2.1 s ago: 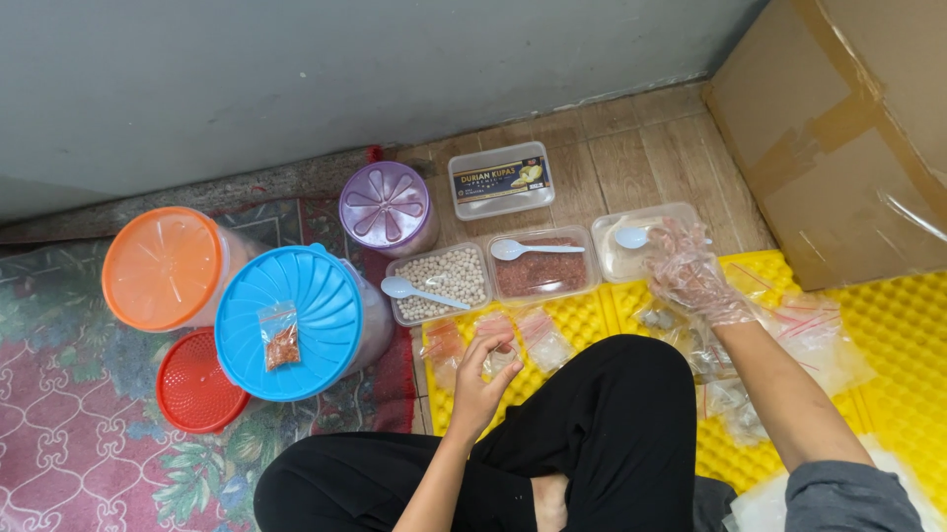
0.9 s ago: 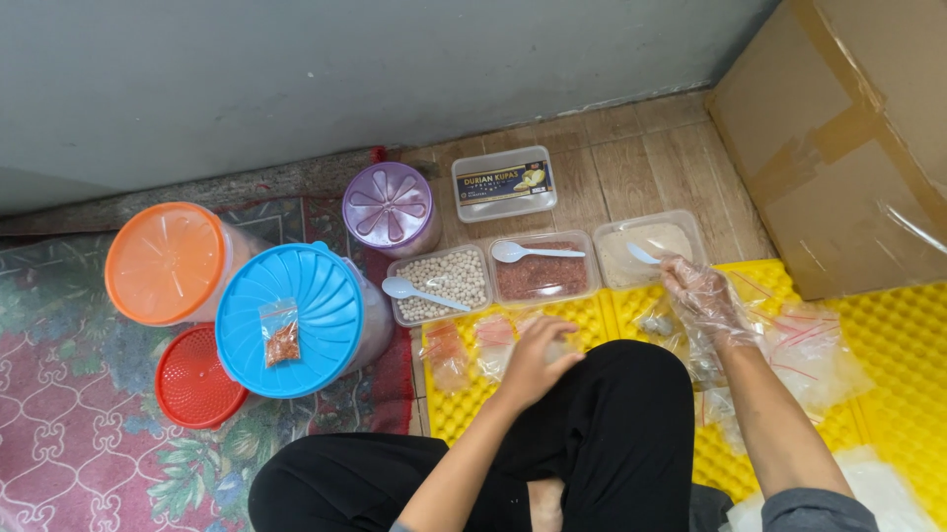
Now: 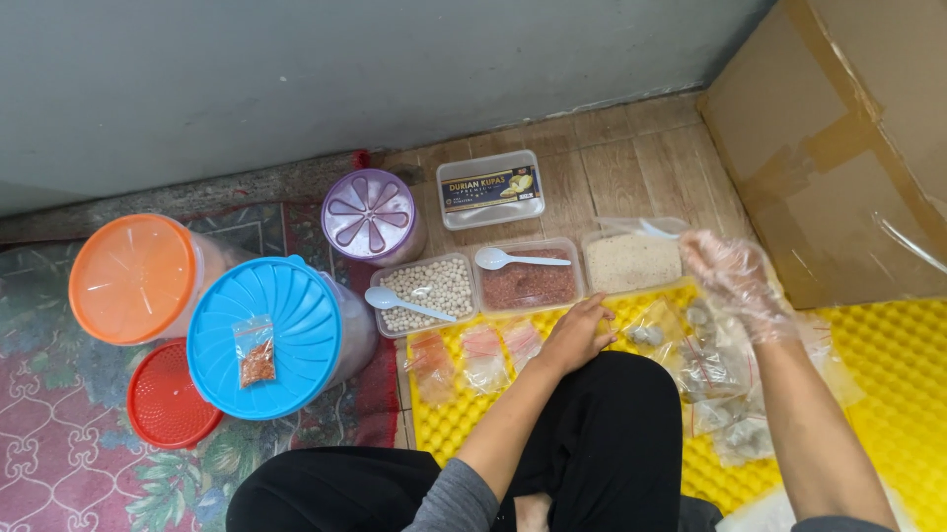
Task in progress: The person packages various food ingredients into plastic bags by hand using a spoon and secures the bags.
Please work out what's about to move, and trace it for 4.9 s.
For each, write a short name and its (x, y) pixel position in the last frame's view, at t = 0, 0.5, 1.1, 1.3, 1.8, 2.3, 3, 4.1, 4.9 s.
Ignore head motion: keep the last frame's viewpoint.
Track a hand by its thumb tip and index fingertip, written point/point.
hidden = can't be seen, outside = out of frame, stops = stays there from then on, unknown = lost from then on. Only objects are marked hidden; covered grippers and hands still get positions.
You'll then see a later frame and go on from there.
pale blue plastic spoon: (661, 232) (588, 238) (566, 287) (644, 270) (668, 255) (665, 249) (706, 259) (687, 267) (658, 271)
clear rectangular container lid: (636, 229) (575, 233) (530, 269) stops
small clear zip bag: (604, 327) (591, 341) (487, 379) (494, 374) (531, 337) (577, 283) (611, 272) (599, 270) (614, 273)
left hand: (616, 340)/(612, 321) (610, 355)/(603, 325) (516, 387)/(504, 358) (521, 381)/(509, 352) (557, 347)/(546, 319) (595, 298)/(587, 268) (629, 286)/(622, 251) (616, 283)/(608, 251) (637, 282)/(620, 250)
right hand: (686, 251)/(684, 251) (617, 257)/(622, 254) (596, 292)/(584, 289) (660, 283)/(668, 279) (702, 260)/(714, 240) (691, 238)/(679, 240) (761, 250)/(741, 252) (736, 265)/(718, 265) (681, 260)/(678, 269)

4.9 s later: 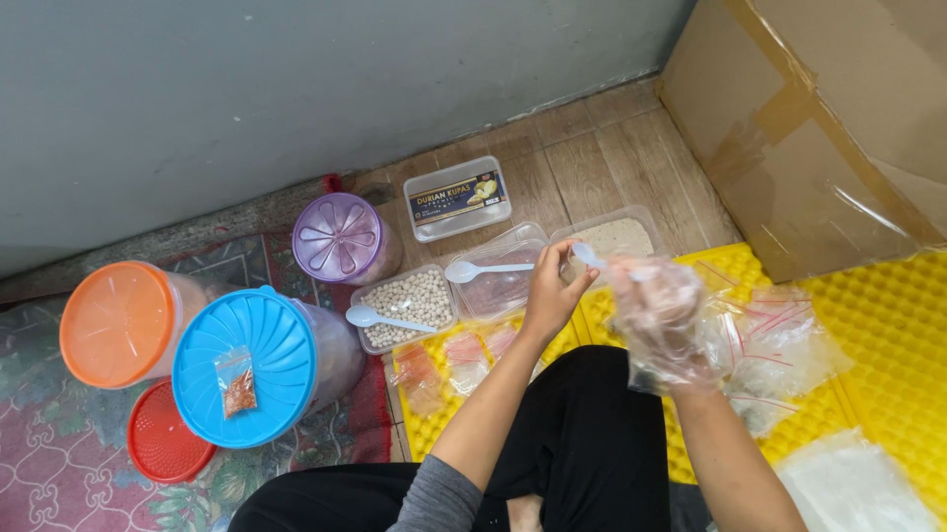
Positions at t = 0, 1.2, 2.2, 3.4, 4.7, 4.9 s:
pale blue plastic spoon: (601, 263) (650, 247) (635, 256) (635, 257) (641, 248) (628, 261)
left hand: (596, 275)/(577, 245) (594, 281)/(581, 248) (580, 285)/(566, 253) stops
right hand: (620, 250)/(620, 259) (697, 228)/(679, 233) (668, 244)/(653, 246) (657, 247)/(650, 252) (675, 239)/(663, 242) (653, 253)/(644, 254)

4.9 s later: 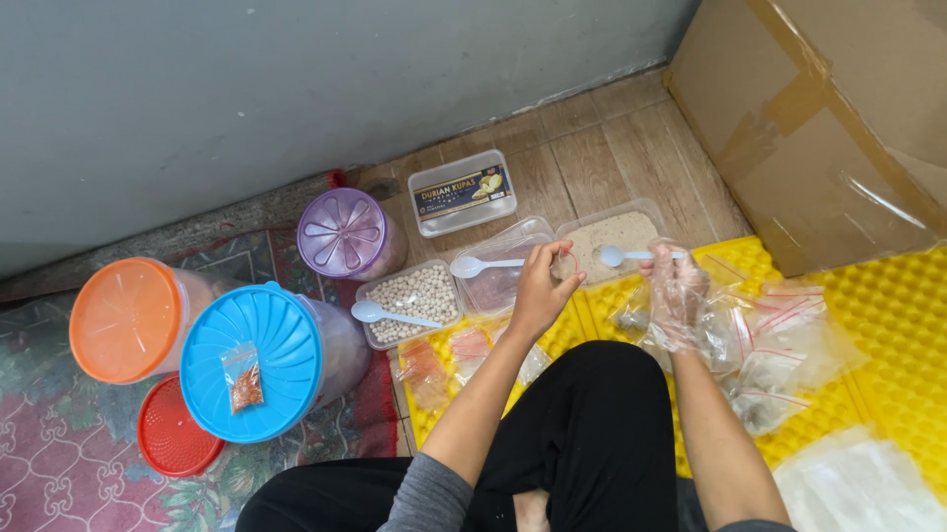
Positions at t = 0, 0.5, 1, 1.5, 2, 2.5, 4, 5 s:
pale blue plastic spoon: (636, 256) (669, 251) (599, 265) (629, 257) (665, 249) (607, 266) (510, 259) (606, 248)
clear rectangular container lid: (503, 263) (503, 263) (503, 263) (503, 263) (503, 263) (503, 263) (495, 263) (591, 247)
small clear zip bag: (564, 266) (570, 267) (575, 266) (567, 269) (575, 271) (573, 269) (417, 395) (446, 357)
left hand: (583, 279)/(570, 246) (588, 282)/(576, 247) (594, 279)/(581, 243) (587, 284)/(574, 249) (592, 285)/(580, 250) (591, 285)/(578, 251) (434, 402)/(421, 378) (469, 357)/(450, 331)
right hand: (662, 247)/(653, 249) (722, 241)/(703, 243) (621, 267)/(620, 274) (654, 246)/(644, 250) (720, 236)/(703, 240) (675, 248)/(664, 254) (530, 217)/(523, 221) (630, 183)/(637, 168)

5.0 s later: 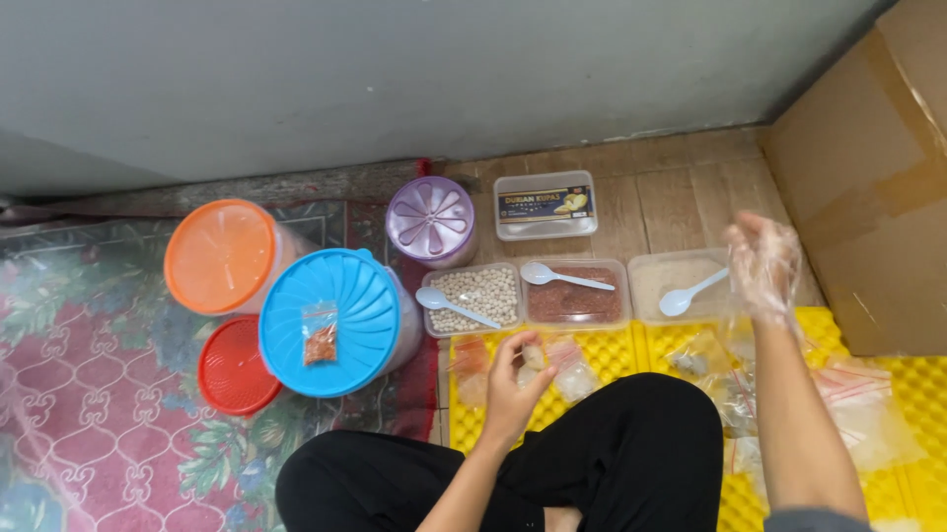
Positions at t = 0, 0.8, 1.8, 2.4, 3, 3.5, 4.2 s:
clear rectangular container lid: (684, 285) (682, 305) stops
small clear zip bag: (530, 361) (473, 446) (480, 471) (474, 505) (471, 512) (467, 514) (455, 519)
left hand: (554, 365)/(537, 336) (460, 462)/(460, 439) (462, 478)/(462, 473) (439, 523)/(438, 516) (448, 519)/(448, 520) (439, 511)/(441, 510) outside
right hand: (737, 232)/(743, 219) (459, 484)/(469, 472) (469, 486)/(478, 479) (471, 520)/(478, 516) outside (465, 512)/(465, 515) (456, 524)/(455, 522)

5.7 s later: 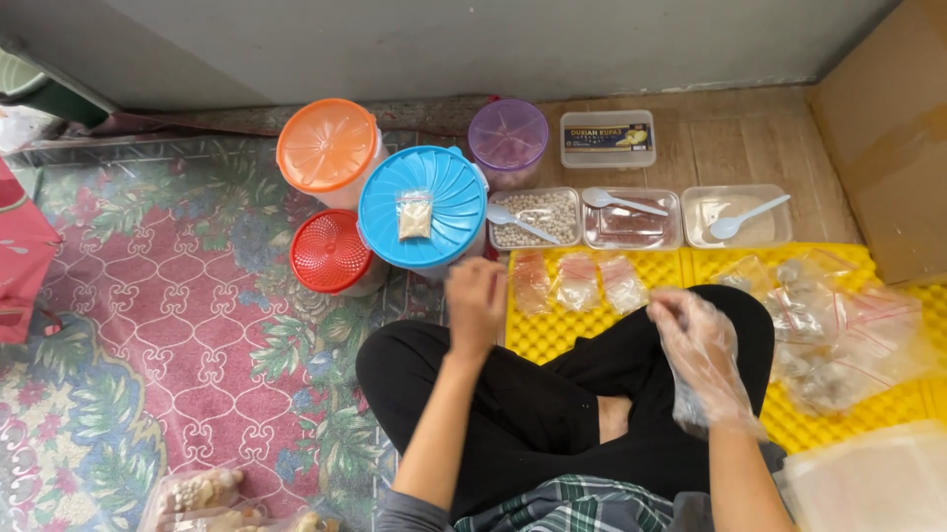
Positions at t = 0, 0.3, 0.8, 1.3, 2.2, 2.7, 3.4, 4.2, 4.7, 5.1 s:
small clear zip bag: (621, 282) (621, 282) (621, 285) (613, 282) (614, 367) (593, 362) (586, 349) (593, 375) (586, 371) (587, 363)
left hand: (505, 273)/(503, 271) (543, 307)/(541, 302) (546, 306)/(545, 302) (573, 316)/(578, 308) (605, 380)/(603, 369) (605, 377)/(592, 356) (592, 372)/(581, 357) (618, 393)/(606, 349) (605, 387)/(602, 346) (601, 378)/(592, 339)
right hand: (650, 306)/(653, 294) (632, 276)/(637, 268) (628, 280)/(637, 276) (621, 297)/(627, 288) (635, 387)/(623, 390) (602, 378)/(608, 369) (601, 369)/(591, 370) (608, 376)/(611, 374) (595, 376)/(586, 373) (588, 374)/(579, 362)

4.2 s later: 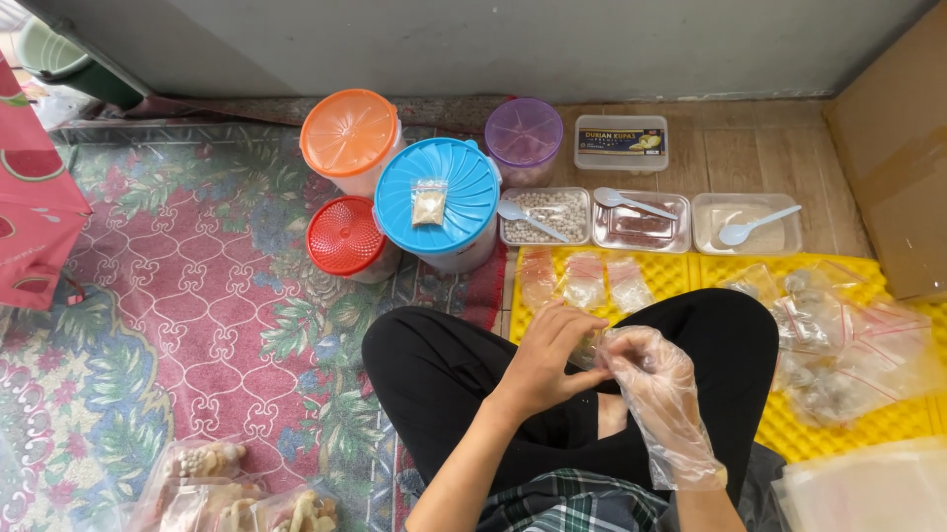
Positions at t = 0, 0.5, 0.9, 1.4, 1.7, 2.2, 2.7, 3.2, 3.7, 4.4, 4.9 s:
small clear zip bag: (590, 349) (586, 347) (587, 338) (574, 327) (518, 280) (511, 274) (524, 272) (546, 269) (557, 281) (560, 279) (553, 268)
left hand: (615, 371)/(605, 328) (602, 368)/(601, 327) (599, 358)/(592, 319) (585, 352)/(582, 311) (534, 285)/(519, 260) (523, 268)/(512, 257) (542, 274)/(527, 259) (561, 276)/(550, 258) (567, 289)/(560, 269) (567, 287)/(559, 269) (558, 275)/(550, 259)
right hand: (606, 356)/(608, 354) (593, 356)/(585, 353) (587, 353)/(578, 341) (576, 331)/(572, 340) (566, 269)/(569, 259) (560, 240)/(553, 239) (567, 239)/(565, 239) (565, 248)/(561, 240) (563, 245)/(559, 239) (559, 235)/(565, 226) (555, 228)/(563, 222)

